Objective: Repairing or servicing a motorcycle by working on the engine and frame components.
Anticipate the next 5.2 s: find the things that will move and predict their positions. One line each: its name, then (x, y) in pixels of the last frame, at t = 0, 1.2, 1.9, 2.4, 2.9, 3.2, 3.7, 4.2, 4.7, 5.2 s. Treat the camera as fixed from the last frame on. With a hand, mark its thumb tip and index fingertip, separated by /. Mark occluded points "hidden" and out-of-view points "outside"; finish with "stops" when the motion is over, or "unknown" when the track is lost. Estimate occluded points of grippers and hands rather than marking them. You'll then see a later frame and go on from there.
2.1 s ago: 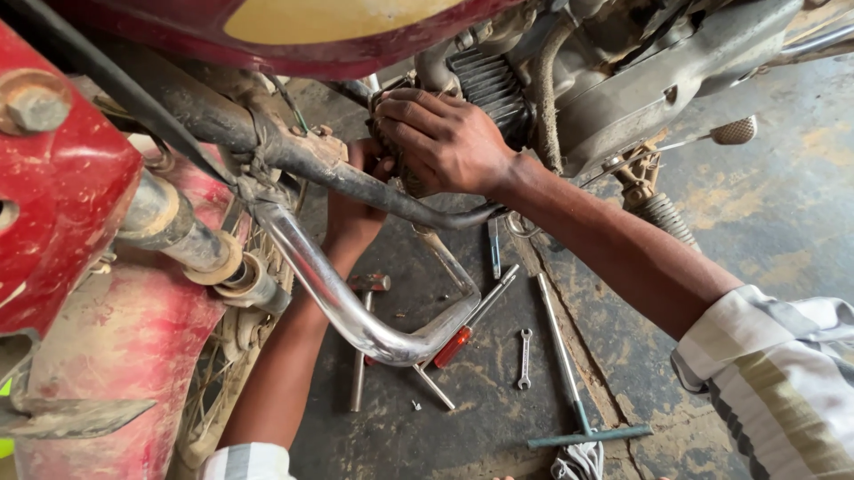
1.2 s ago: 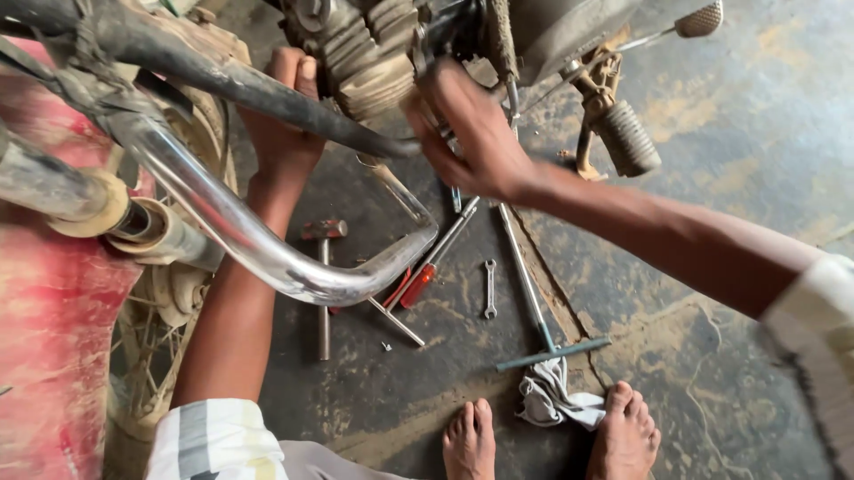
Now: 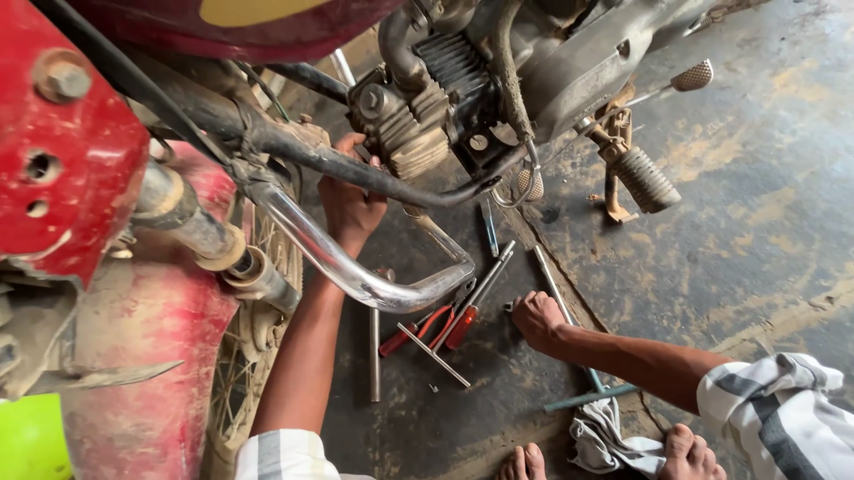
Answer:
small steel spanner: (510, 308) hidden hidden (441, 151) (414, 238) (389, 251) (470, 267) (525, 278) (534, 265) (534, 265)
left hand: (379, 158)/(363, 137) (393, 145)/(377, 137) (391, 134)/(380, 119) (388, 126)/(384, 127) (380, 116)/(379, 140) (381, 120)/(374, 126) (380, 113)/(369, 124) (373, 107)/(368, 128) (379, 103)/(370, 127) (379, 103)/(380, 136)
right hand: (534, 325)/(535, 308) (393, 189)/(387, 183) (378, 180)/(377, 172) (404, 210)/(407, 230) (401, 283)/(411, 297) (383, 285)/(397, 302) (483, 274)/(490, 276) (523, 264)/(541, 270) (465, 265)/(463, 259) (451, 284)/(440, 273)

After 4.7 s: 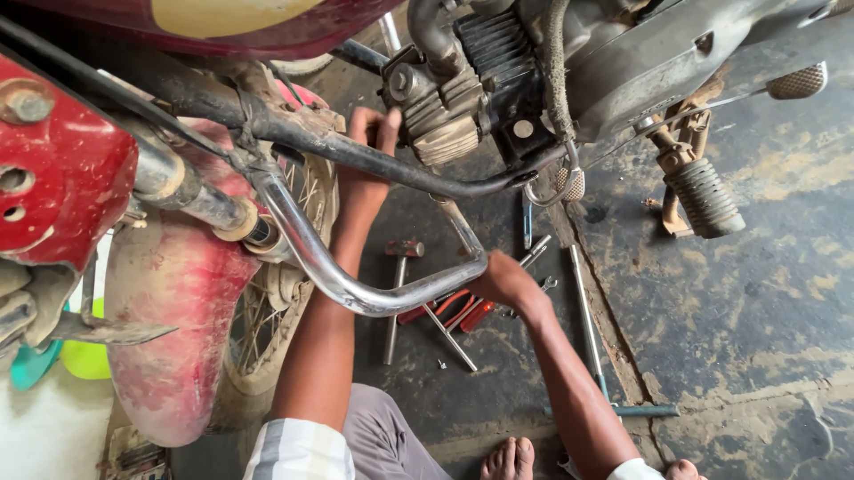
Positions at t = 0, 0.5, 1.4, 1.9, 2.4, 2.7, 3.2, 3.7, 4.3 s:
left hand: (393, 115)/(384, 135) (396, 112)/(396, 142) (395, 127)/(392, 138) (373, 131)/(381, 147) (403, 131)/(392, 122) (399, 129)/(392, 122) (394, 126)/(388, 121) (400, 127)/(391, 117) (380, 133)/(376, 137)
right hand: (469, 276)/(470, 268) (449, 295)/(441, 281) (408, 339)/(409, 331) (413, 336)/(413, 329) (414, 339)/(402, 321) stops

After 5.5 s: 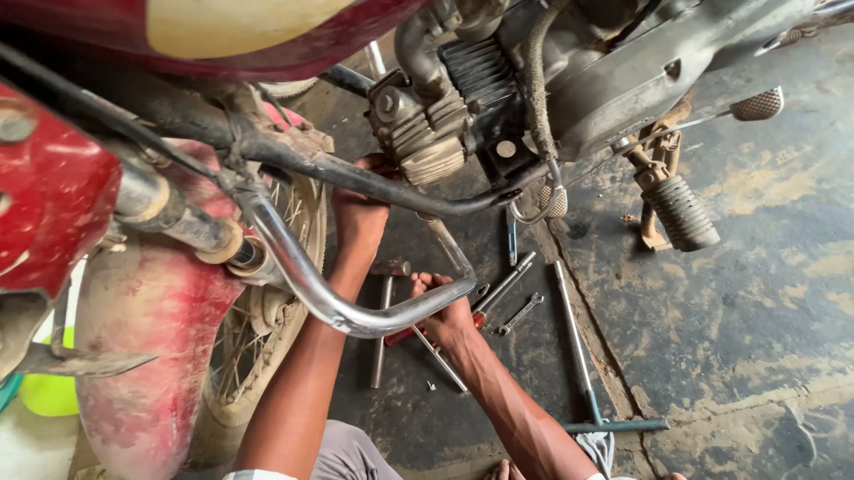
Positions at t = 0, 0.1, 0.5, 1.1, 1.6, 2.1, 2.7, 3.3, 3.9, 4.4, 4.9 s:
left hand: (389, 177)/(389, 163) (377, 166)/(385, 158) (378, 164)/(386, 167) (381, 167)/(386, 163) (364, 158)/(378, 166) (356, 153)/(370, 158) (359, 153)/(367, 157) (360, 157)/(366, 161) (358, 148)/(362, 153) (360, 157)/(365, 156) (376, 165)/(370, 156)
right hand: (436, 274)/(424, 275) (434, 274)/(423, 276) (436, 272)/(424, 274) (442, 267)/(411, 257) (479, 334)/(475, 331) (493, 316)/(485, 315) (492, 302)/(478, 308) (491, 315)/(482, 322) (489, 292)/(480, 291) (441, 294)/(440, 292) (425, 302)/(423, 305)

